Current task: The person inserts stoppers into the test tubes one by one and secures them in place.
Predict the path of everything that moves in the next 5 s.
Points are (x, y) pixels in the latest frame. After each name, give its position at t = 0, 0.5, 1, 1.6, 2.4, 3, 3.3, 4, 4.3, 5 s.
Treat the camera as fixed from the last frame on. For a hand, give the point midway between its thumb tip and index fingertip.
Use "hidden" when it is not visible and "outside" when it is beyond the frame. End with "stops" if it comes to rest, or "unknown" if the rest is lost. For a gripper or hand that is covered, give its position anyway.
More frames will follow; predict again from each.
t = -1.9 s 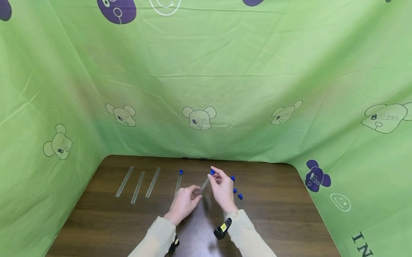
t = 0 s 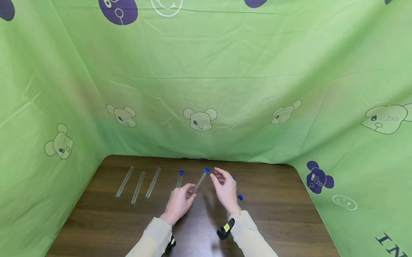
clear test tube: (200, 182) (197, 183) (195, 183) (192, 183) (188, 182) (182, 181) (180, 180) (175, 181) (173, 182) (168, 184)
blue stopper: (207, 170) (204, 170) (202, 170) (198, 170) (194, 168) (188, 167) (185, 167) (179, 168) (177, 170) (172, 170)
left hand: (207, 190) (205, 191) (203, 192) (200, 191) (196, 189) (191, 189) (188, 189) (183, 190) (181, 191) (177, 191)
right hand: (224, 171) (229, 172) (233, 173) (237, 173) (239, 173) (243, 173) (245, 173) (252, 175) (253, 178) (255, 183)

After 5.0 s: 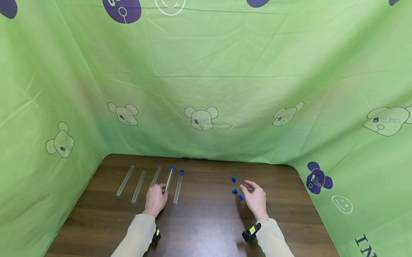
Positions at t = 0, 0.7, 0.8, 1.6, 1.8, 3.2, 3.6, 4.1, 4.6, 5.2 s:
left hand: (178, 188) (177, 188) (177, 188) (176, 188) (177, 188) (177, 186) (177, 187) (177, 187) (177, 187) (172, 181)
right hand: (254, 183) (253, 188) (253, 189) (253, 188) (253, 187) (254, 188) (255, 189) (255, 189) (254, 190) (250, 193)

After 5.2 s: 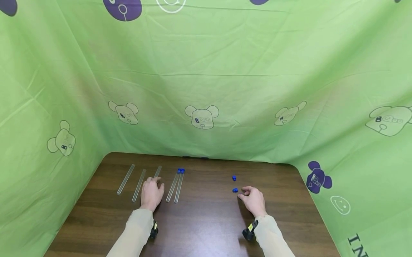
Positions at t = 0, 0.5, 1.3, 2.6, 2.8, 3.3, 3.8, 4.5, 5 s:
clear test tube: (156, 175) (154, 179) (155, 178) (168, 173) (171, 173) (179, 174) (188, 177) (193, 181) (196, 181)
blue stopper: (242, 195) (242, 194) hidden (244, 188) (244, 187) hidden hidden (237, 177) (235, 175)
left hand: (172, 181) (164, 180) (164, 182) (178, 176) (181, 176) (188, 178) (196, 182) (201, 185) (204, 187)
right hand: (251, 192) (251, 194) (252, 193) (254, 187) (253, 186) (252, 182) (250, 179) (247, 175) (245, 172)

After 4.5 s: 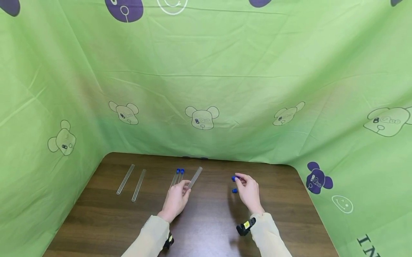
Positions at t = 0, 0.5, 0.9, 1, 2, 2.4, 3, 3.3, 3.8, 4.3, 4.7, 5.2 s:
clear test tube: (193, 181) (196, 181) (198, 182) (199, 182) (201, 184) (203, 185) (206, 186) stops
blue stopper: (236, 178) (235, 175) (234, 174) (233, 173) (228, 171) (225, 171) (221, 173) (220, 174) (219, 175) (217, 175) (218, 171) (218, 172)
left hand: (201, 186) (204, 187) (206, 188) (206, 188) (208, 191) (210, 192) (212, 193) (213, 193) (214, 194) (214, 194) stops
right hand: (247, 175) (245, 172) (243, 171) (243, 171) (238, 168) (235, 168) (232, 170) (231, 171) (230, 172) (228, 172) (225, 172) (224, 173)

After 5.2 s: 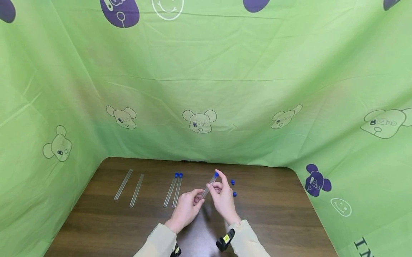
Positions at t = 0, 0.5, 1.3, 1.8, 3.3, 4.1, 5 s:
clear test tube: (207, 189) (207, 189) (207, 190) (207, 190) (204, 187) (201, 185) (191, 183)
blue stopper: (216, 175) (216, 175) (216, 176) (216, 176) (212, 175) (208, 172) (197, 170)
left hand: (215, 195) (215, 196) (215, 197) (215, 196) (212, 195) (208, 194) (199, 191)
right hand: (222, 177) (222, 177) (222, 178) (221, 178) (225, 177) (231, 177) (239, 178)

